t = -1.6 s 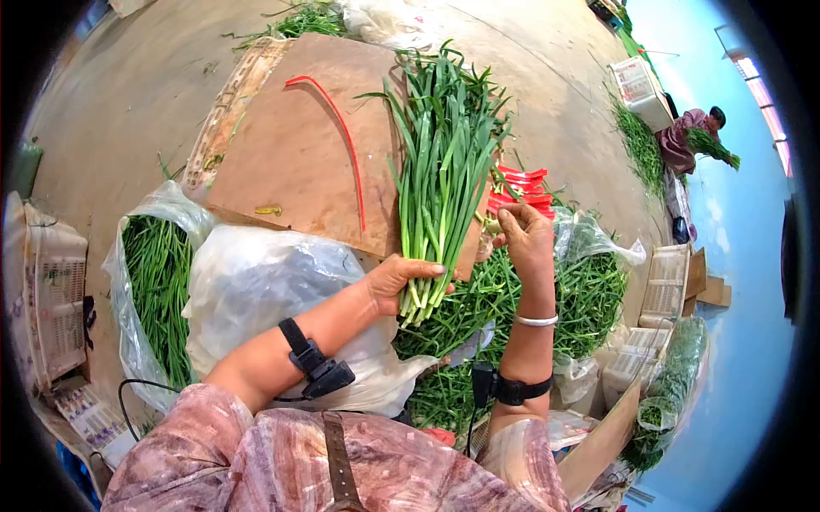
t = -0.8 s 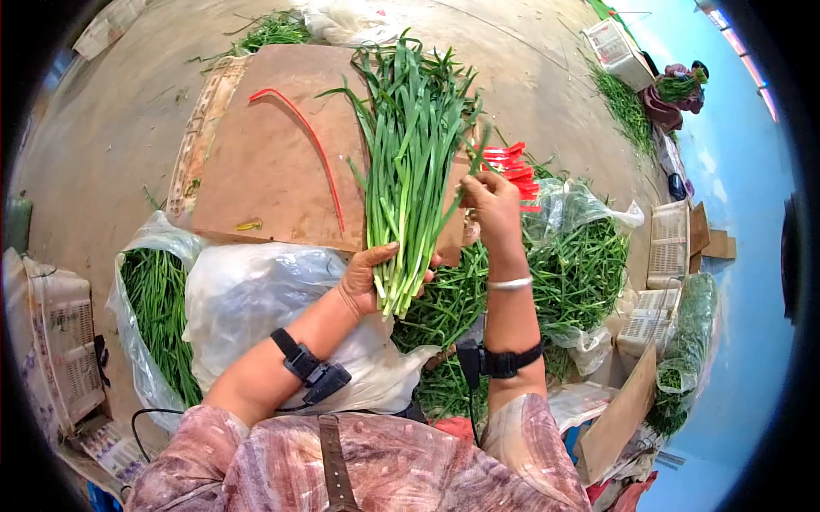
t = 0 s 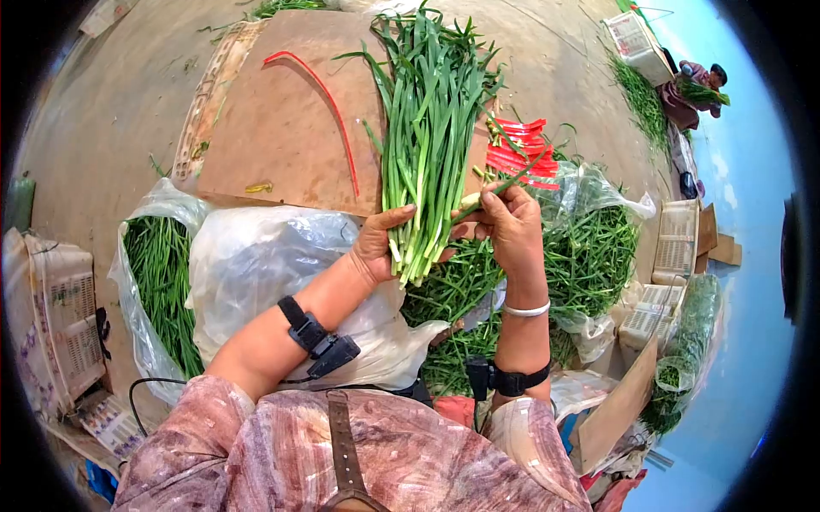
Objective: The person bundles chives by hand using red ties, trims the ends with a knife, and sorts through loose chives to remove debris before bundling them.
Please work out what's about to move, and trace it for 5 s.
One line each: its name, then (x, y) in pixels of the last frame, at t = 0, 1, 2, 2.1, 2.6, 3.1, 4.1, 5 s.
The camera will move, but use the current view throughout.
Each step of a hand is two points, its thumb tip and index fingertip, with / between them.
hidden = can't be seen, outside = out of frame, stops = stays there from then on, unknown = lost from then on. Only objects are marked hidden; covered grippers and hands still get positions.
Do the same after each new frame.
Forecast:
left hand: (412, 200)/(451, 202) (427, 217)/(448, 218) (423, 208)/(447, 209) (424, 215)/(449, 210) (436, 224)/(450, 209) (430, 208)/(458, 209) (408, 205)/(442, 205) (410, 206)/(437, 208)
right hand: (486, 188)/(484, 186) (486, 218)/(492, 212) (553, 226)/(566, 212) (520, 198)/(520, 185) (424, 173)/(443, 171) (453, 168)/(455, 169) (429, 193)/(443, 169) (417, 181)/(424, 168)

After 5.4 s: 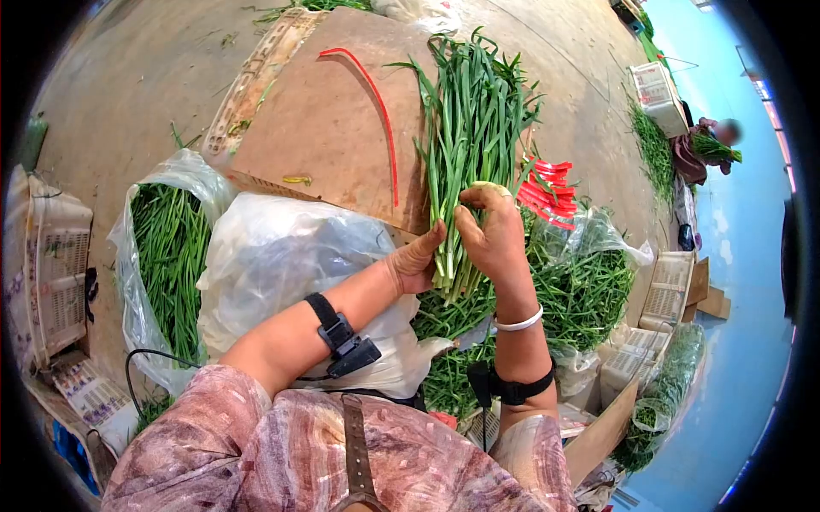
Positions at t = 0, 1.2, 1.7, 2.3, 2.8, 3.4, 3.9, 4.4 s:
bunch of green chives: (471, 156) (470, 160) (478, 160) (476, 168) (477, 165) (473, 162) (480, 224) (593, 137)
left hand: (435, 218)/(475, 232) (449, 237)/(473, 240) (454, 216)/(475, 231) (461, 216)/(483, 233) (453, 210)/(478, 224) (467, 230)/(474, 239) (444, 321)/(453, 316) (571, 200)/(574, 111)
right hand: (461, 206)/(467, 195) (465, 217)/(474, 215) (439, 255)/(446, 247) (537, 275)/(542, 263) (475, 238)/(496, 218) (487, 257)/(493, 246) (501, 261)/(438, 216) (528, 186)/(536, 135)

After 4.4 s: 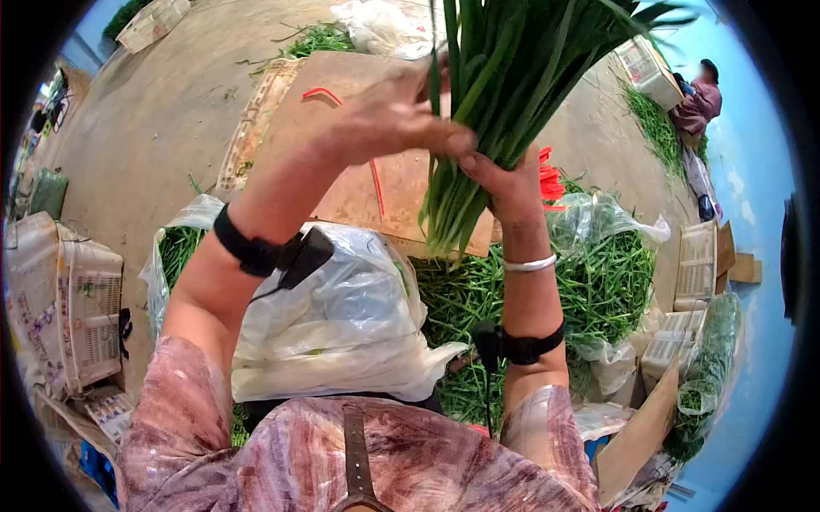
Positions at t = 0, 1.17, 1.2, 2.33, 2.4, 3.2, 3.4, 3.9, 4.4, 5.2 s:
bunch of green chives: (502, 96) (580, 206) (575, 211) (456, 325) (463, 340) (391, 290) (412, 261) (484, 153) (427, 120) (425, 123)
red tie strip: (372, 164) (372, 164) (372, 164) (372, 164) (372, 164) (372, 164) (372, 164) (369, 130) (377, 138) (380, 158)
left hand: (474, 149)/(482, 81) (482, 263)/(502, 166) (477, 259)/(497, 172) (396, 300)/(406, 291) (391, 296)/(399, 288) (304, 262)/(317, 250) (333, 240)/(367, 193) (381, 197)/(395, 152) (372, 202)/(393, 161) (329, 102)/(339, 84)
right hand: (457, 158)/(464, 115) (552, 210)/(542, 175) (544, 216)/(536, 183) (564, 329)/(582, 303) (574, 315)/(595, 288) (358, 297)/(353, 245) (404, 275)/(402, 230) (477, 156)/(475, 128) (398, 117)/(393, 100) (394, 133)/(385, 97)

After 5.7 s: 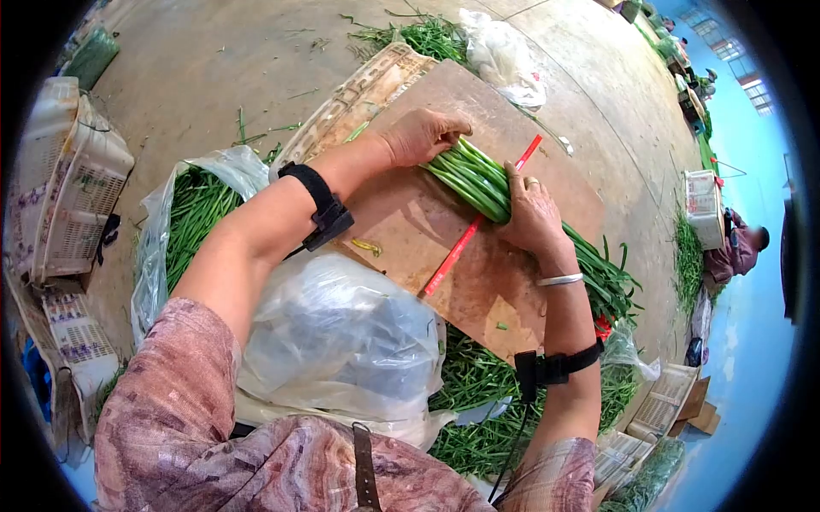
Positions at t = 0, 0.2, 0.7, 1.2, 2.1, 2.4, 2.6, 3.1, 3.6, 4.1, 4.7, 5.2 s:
bunch of green chives: hidden hidden hidden hidden hidden hidden (234, 275) (233, 273) (218, 276) (202, 288) (199, 287) (210, 289)
left hand: (447, 142)/(468, 127) (434, 130)/(447, 110) (191, 232)/(175, 215) (247, 251)/(228, 227) (262, 252)/(249, 231) (262, 254)/(239, 224) (264, 252)/(251, 229) (246, 248)/(238, 226) (227, 253)/(220, 227) (223, 250)/(204, 233) (226, 279)/(190, 238) (238, 243)/(246, 220)
right hand: (502, 219)/(513, 160) (496, 226)/(511, 161) (485, 228)/(507, 154) (486, 251)/(503, 159) (468, 220)/(472, 156) (469, 216)/(471, 156) (472, 217)/(472, 164) (459, 198)/(464, 150) (252, 224)/(248, 180) (208, 232)/(243, 209) (221, 237)/(231, 222) (192, 254)/(200, 239)

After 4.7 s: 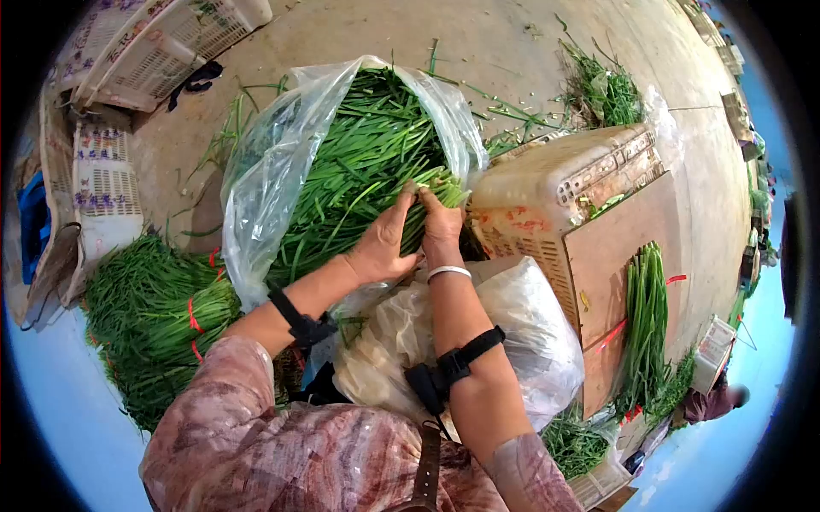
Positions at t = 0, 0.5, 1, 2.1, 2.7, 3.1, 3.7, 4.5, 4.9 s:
bunch of green chives: (365, 228) (373, 234) (421, 375) (525, 476) (562, 465) (541, 453) (538, 447) (539, 440) (538, 439)
left hand: (419, 244)/(408, 176) (425, 198)/(433, 173) (407, 218)/(415, 172) outside/(513, 494) (509, 496)/(516, 469) (505, 470)/(492, 463) (499, 465)/(492, 457) (505, 460)/(510, 437) (504, 458)/(508, 439)
right hand: (419, 184)/(435, 174) (396, 196)/(414, 182) (448, 377)/(474, 333) (637, 421)/(641, 409) (591, 479)/(594, 468) (559, 476)/(564, 453) (571, 464)/(567, 459) (571, 452)/(573, 450) (578, 455)/(577, 453)

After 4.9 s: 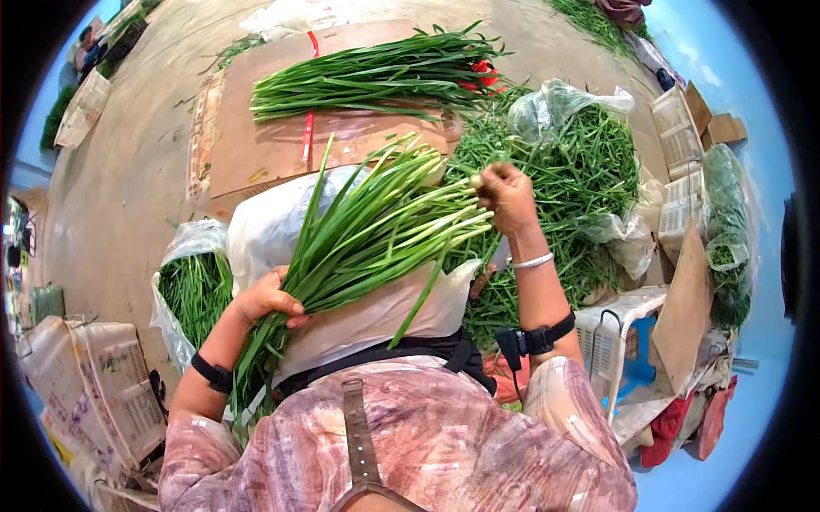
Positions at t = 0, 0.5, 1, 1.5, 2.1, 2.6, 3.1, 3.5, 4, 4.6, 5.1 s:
right hand: (484, 168)/(485, 169) (445, 188)/(446, 188) (452, 190)/(456, 189) (445, 189)/(449, 184) (475, 197)/(477, 190) (480, 186)/(480, 188) (452, 214)/(447, 212) (460, 202)/(465, 200) (461, 199)/(481, 180) (464, 233)/(475, 192) (476, 205)/(483, 179)

